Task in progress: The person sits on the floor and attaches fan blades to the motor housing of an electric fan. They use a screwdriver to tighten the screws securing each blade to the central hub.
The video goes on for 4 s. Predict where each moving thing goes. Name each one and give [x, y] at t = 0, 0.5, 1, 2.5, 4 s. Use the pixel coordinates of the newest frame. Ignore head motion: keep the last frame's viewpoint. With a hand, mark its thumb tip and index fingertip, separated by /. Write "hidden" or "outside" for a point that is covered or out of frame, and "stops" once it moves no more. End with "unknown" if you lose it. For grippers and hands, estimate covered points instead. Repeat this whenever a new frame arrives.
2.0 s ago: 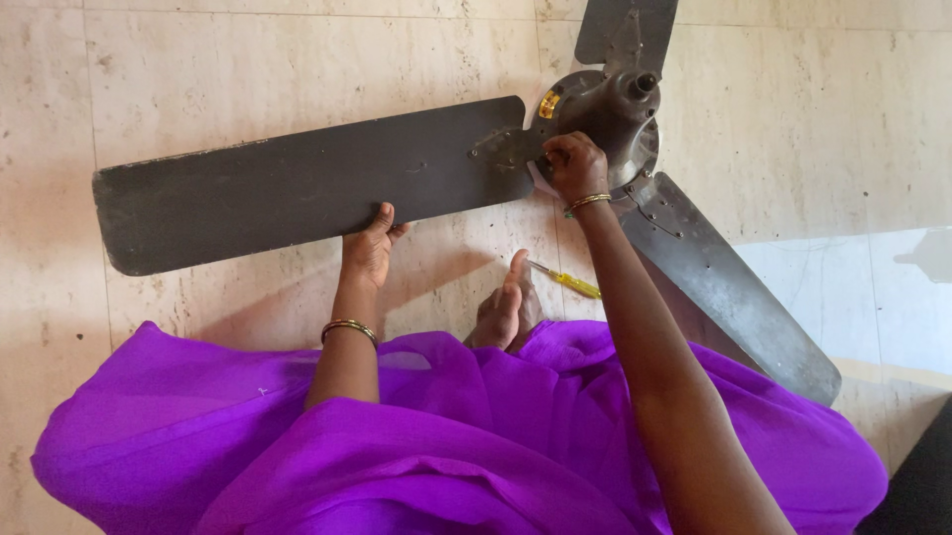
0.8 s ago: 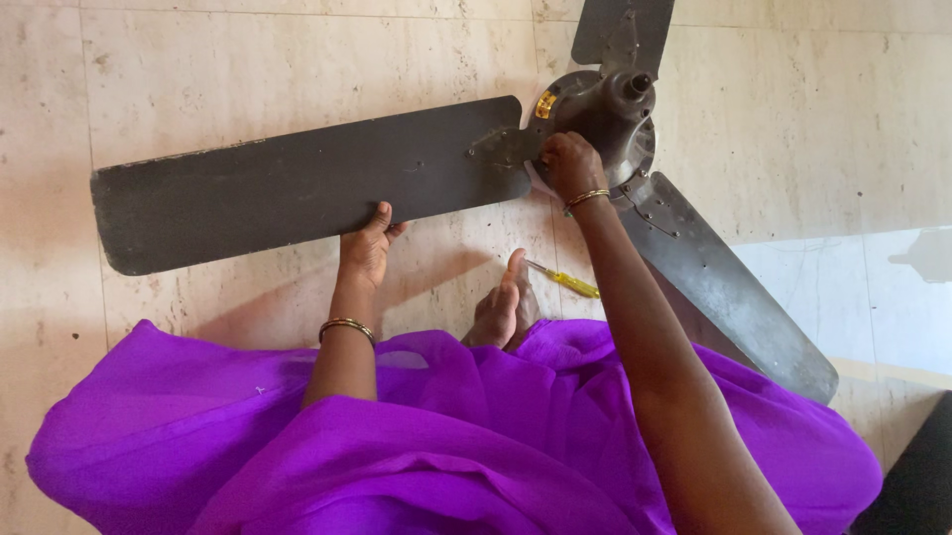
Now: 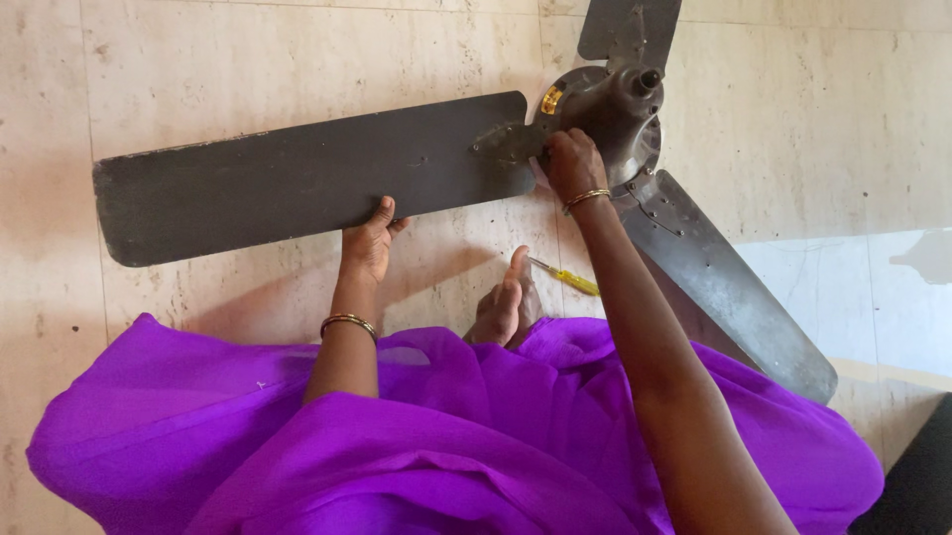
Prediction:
right hand: [539, 157]/[550, 149] [578, 156]/[569, 148] [571, 154]/[568, 146] [572, 162]/[568, 152] [561, 149]/[558, 140]

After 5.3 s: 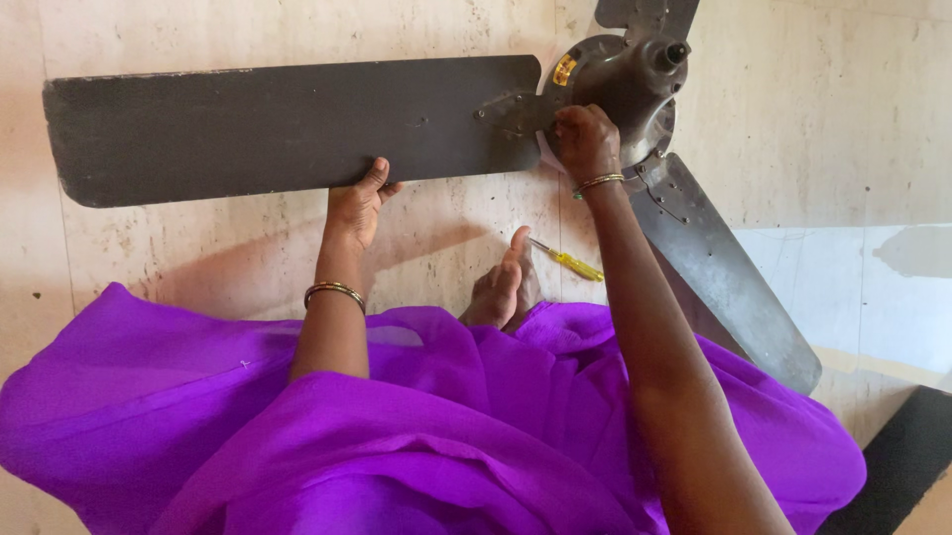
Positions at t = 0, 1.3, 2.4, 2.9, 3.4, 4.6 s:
right hand: [565, 125]/[561, 115] [554, 126]/[566, 120] [563, 128]/[566, 108] [561, 122]/[568, 111] [560, 119]/[569, 109] [573, 145]/[565, 125]

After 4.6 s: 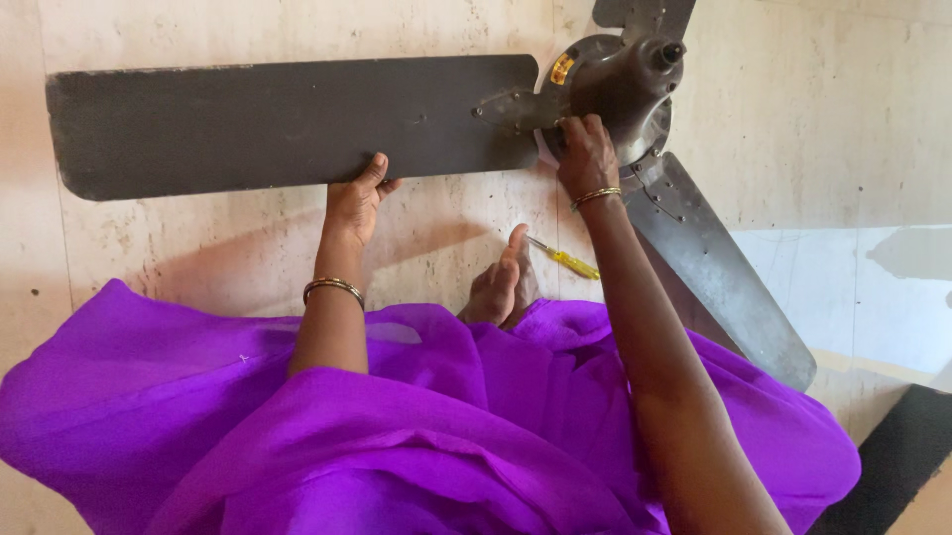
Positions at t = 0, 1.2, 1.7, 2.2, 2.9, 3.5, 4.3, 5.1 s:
left hand: [385, 152]/[381, 149] [383, 155]/[375, 147] [383, 154]/[377, 148] [382, 155]/[375, 145] [381, 154]/[371, 142] [379, 151]/[365, 136] stops
right hand: [570, 145]/[563, 124] [551, 123]/[557, 124] [537, 133]/[554, 127] [551, 125]/[555, 117] [572, 199]/[572, 195] [599, 279]/[613, 256] [597, 236]/[600, 218] [585, 232]/[590, 238]

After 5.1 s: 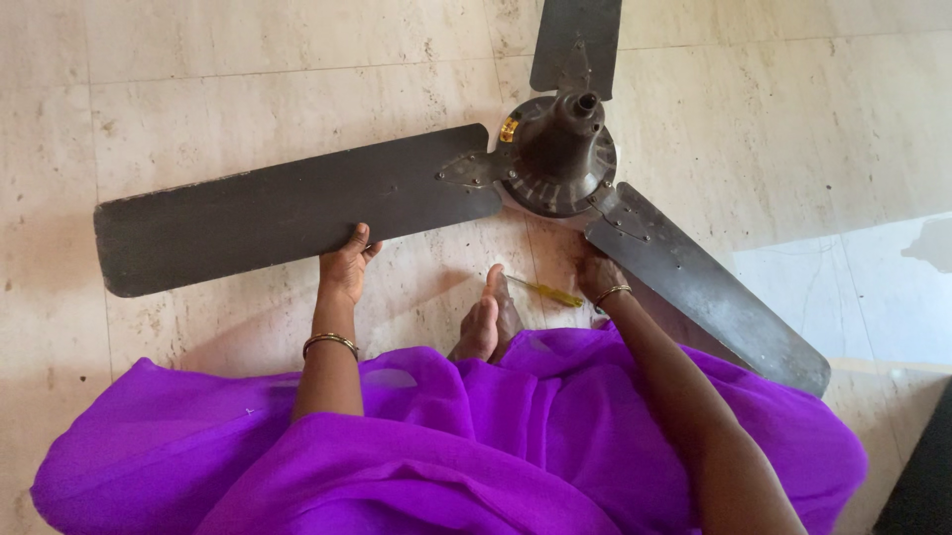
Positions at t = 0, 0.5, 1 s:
right hand: [580, 268]/[587, 273] [574, 267]/[570, 248] [586, 272]/[576, 258]

